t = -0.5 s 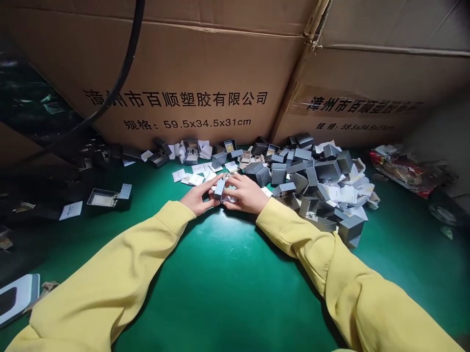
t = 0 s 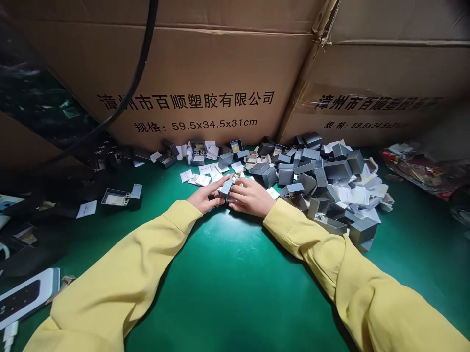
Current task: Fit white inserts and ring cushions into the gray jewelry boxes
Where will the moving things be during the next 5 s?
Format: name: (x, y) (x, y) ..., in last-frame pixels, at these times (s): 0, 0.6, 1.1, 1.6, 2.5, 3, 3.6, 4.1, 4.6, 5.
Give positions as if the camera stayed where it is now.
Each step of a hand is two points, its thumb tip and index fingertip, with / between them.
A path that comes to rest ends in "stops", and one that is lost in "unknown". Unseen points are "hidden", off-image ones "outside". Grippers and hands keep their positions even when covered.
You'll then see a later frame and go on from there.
left hand: (227, 200)/(229, 175) (226, 199)/(227, 176) (226, 200)/(228, 178) (220, 199)/(223, 172) (229, 194)/(232, 190) (222, 196)/(227, 190) (224, 201)/(230, 195) (224, 200)/(232, 194) stops
right hand: (230, 205)/(228, 199) (228, 204)/(227, 200) (221, 218)/(224, 197) (238, 188)/(232, 186) (231, 190)/(234, 195) (227, 208)/(229, 193) (224, 216)/(226, 196) (223, 214)/(224, 196) (223, 214)/(221, 198) (223, 215)/(221, 203)

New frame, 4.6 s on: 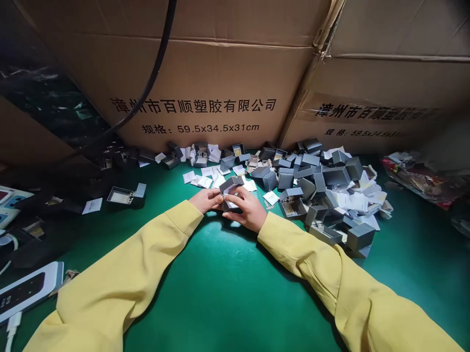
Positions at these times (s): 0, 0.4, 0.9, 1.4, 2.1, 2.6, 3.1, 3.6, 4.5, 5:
gray hinged jewelry box: (231, 192) (231, 195) (231, 192) (229, 190) (223, 188) (229, 202) (231, 198) (232, 195) (233, 201) (230, 191)
left hand: (225, 199)/(233, 195) (225, 199)/(233, 194) (225, 197)/(233, 193) (225, 195)/(231, 193) (224, 194)/(226, 187) (229, 203)/(234, 193) (226, 201)/(233, 191) (226, 202)/(231, 184) (229, 204)/(234, 188) (229, 202)/(226, 179)
right hand: (224, 216)/(223, 200) (224, 217)/(222, 205) (224, 215)/(223, 199) (224, 213)/(222, 197) (240, 191)/(235, 186) (232, 198)/(234, 197) (234, 194)/(237, 198) (234, 191)/(239, 199) (235, 198)/(233, 198) (231, 202)/(229, 184)

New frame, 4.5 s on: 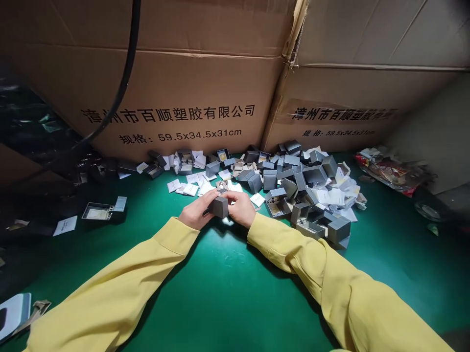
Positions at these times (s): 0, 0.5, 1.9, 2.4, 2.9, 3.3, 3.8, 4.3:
gray hinged jewelry box: (219, 206) (215, 197) hidden hidden hidden hidden hidden hidden
gray hinged jewelry box: hidden hidden hidden (210, 175) (220, 197) (203, 204) (190, 200) (198, 204)
white box insert: hidden hidden hidden hidden hidden hidden (204, 188) (211, 195)
left hand: (215, 210)/(219, 194) (215, 208)/(211, 185) (265, 159)/(267, 138) (216, 178)/(214, 173) (220, 216)/(225, 206) (197, 196)/(200, 192) (184, 192)/(190, 191) (194, 196)/(196, 192)
right hand: (221, 204)/(219, 204) (217, 208)/(214, 190) (316, 141)/(318, 125) (235, 197)/(232, 192) (227, 195)/(225, 186) (211, 197)/(208, 190) (210, 193)/(205, 192) (211, 191)/(210, 192)

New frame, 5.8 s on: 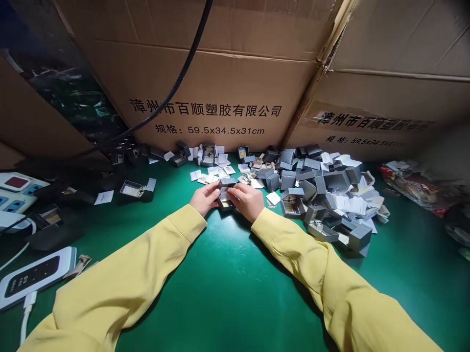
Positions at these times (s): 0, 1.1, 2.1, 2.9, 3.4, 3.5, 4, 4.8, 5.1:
gray hinged jewelry box: (227, 193) (226, 195) (227, 193) (227, 196) (225, 196) (225, 196) (215, 182) (241, 193) (240, 194)
white box insert: (225, 196) hidden hidden hidden hidden (223, 197) (215, 187) (241, 196) (240, 197)
white square lid insert: hidden hidden hidden hidden hidden hidden (228, 181) (259, 192) (256, 191)
left hand: (223, 190)/(224, 182) (223, 190)/(223, 182) (224, 191)/(222, 181) (224, 192)/(223, 182) (222, 193)/(223, 183) (218, 190)/(220, 180) (209, 184)/(211, 174) (241, 192)/(239, 181) (240, 193)/(238, 181)
right hand: (229, 192)/(226, 193) (224, 196)/(228, 198) (225, 196)/(227, 194) (224, 198)/(229, 198) (224, 196)/(227, 198) (227, 187)/(226, 188) (230, 169)/(232, 168) (259, 197)/(260, 187) (260, 194)/(260, 188)

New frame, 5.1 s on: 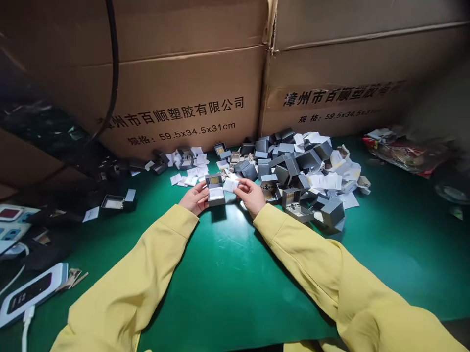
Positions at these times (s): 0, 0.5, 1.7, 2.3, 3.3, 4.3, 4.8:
gray hinged jewelry box: (215, 191) (220, 193) (221, 194) (201, 198) (195, 197) (184, 194) (195, 197)
white box insert: (216, 194) (219, 195) (220, 197) (201, 202) (195, 199) (184, 193) (194, 200)
white square lid insert: (230, 185) (229, 182) (218, 185) hidden hidden hidden hidden
bunch of white ring cushions: hidden hidden hidden hidden hidden (181, 146) (213, 184)
left hand: (212, 189)/(213, 178) (213, 192)/(214, 182) (214, 192)/(215, 183) (202, 189)/(204, 186) (193, 181)/(199, 181) (179, 181)/(187, 180) (191, 184)/(202, 184)
right hand: (233, 187)/(235, 181) (234, 185)/(235, 171) (219, 183)/(217, 183) (204, 187)/(201, 185) (193, 160)/(192, 157) (182, 147)/(184, 140) (215, 183)/(215, 178)

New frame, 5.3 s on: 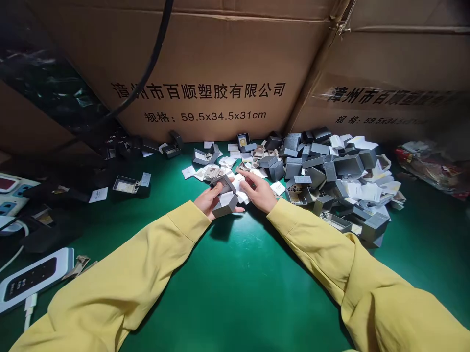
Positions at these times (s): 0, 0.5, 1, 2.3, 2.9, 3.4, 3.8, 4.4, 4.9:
gray hinged jewelry box: (225, 198) (223, 192) (224, 196) (225, 199) (214, 192) (221, 204) (223, 213) stops
white box insert: (226, 198) (222, 192) (223, 197) (225, 203) (214, 196) (221, 207) (224, 212) (224, 212) hidden
bunch of white ring cushions: (239, 185) (238, 181) (237, 178) (239, 182) (247, 179) (247, 174) (239, 180) (236, 189) (237, 190)
left hand: (223, 182)/(233, 179) (215, 175)/(222, 170) (219, 178)/(227, 173) (230, 185)/(233, 181) (221, 182)/(219, 172) (224, 189)/(225, 185) (235, 193)/(231, 181) (231, 195)/(232, 195) (231, 196)/(231, 196)
right hand: (241, 182)/(237, 173) (239, 187)/(243, 175) (237, 190)/(240, 172) (237, 191)/(234, 175) (245, 179)/(241, 176) (250, 174)/(247, 172) (244, 178)/(241, 176) (240, 186)/(235, 183) (241, 185)/(237, 183)

